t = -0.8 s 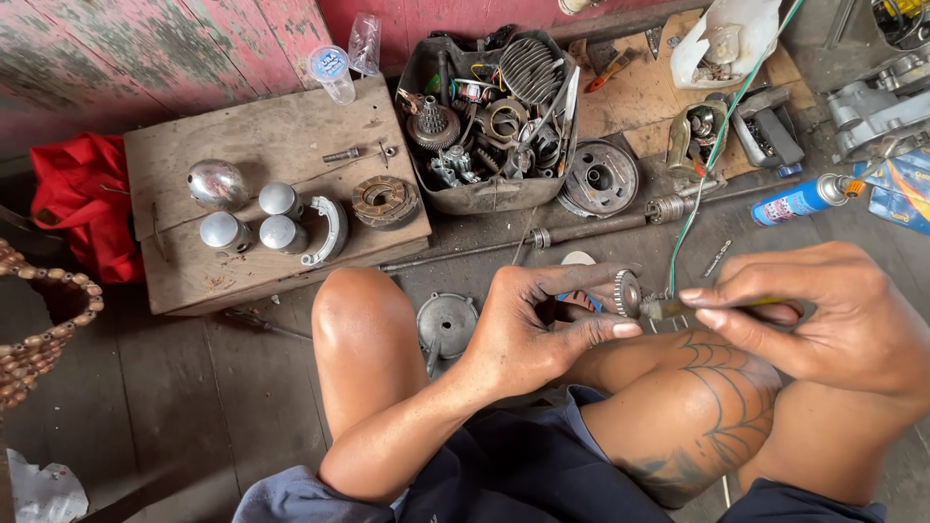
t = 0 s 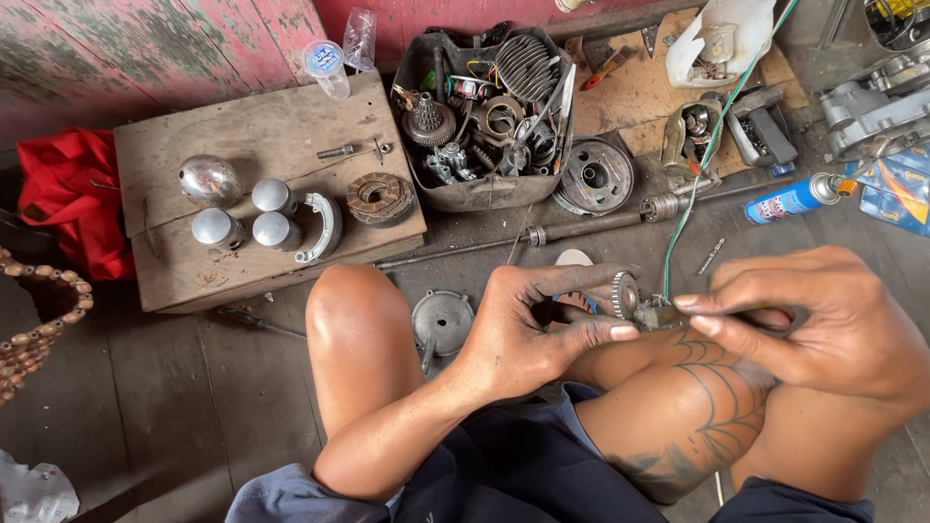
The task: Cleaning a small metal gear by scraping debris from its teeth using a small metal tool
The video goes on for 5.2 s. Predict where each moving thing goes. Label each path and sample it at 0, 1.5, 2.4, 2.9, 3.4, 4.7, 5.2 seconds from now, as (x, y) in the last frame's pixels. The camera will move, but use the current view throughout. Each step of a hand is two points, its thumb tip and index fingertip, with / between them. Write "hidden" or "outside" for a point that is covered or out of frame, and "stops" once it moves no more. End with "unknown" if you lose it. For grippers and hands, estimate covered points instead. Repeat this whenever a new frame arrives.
small yellow-handled brush tool: (709, 312) (710, 314) (706, 294) (736, 292) (705, 315) (705, 298) (708, 296)
left hand: (632, 333)/(632, 274) (632, 335)/(632, 276) (631, 330)/(629, 259) (627, 318)/(618, 257) (627, 324)/(618, 260) (629, 324)/(616, 262) (632, 323)/(627, 261)
right hand: (697, 329)/(705, 324) (693, 330)/(707, 328) (697, 304)/(691, 290) (718, 290)/(716, 275) (683, 317)/(684, 309) (691, 300)/(686, 294) (692, 296)/(696, 295)

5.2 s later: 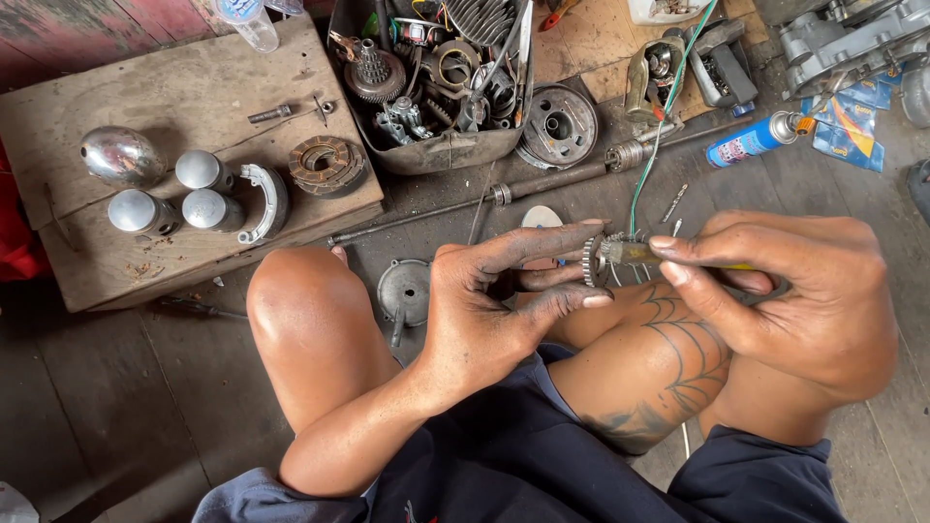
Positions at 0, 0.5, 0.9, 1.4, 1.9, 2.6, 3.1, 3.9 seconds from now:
small yellow-handled brush tool: (683, 259) (684, 255) (683, 253) (684, 254) (680, 253) (679, 287) (684, 261) (682, 259)
right hand: (666, 260)/(670, 258) (669, 253)/(666, 246) (666, 253)/(666, 244) (670, 255)/(671, 247) (664, 253)/(663, 244) (663, 288)/(667, 278) (665, 263)/(664, 244) (675, 260)/(671, 250)

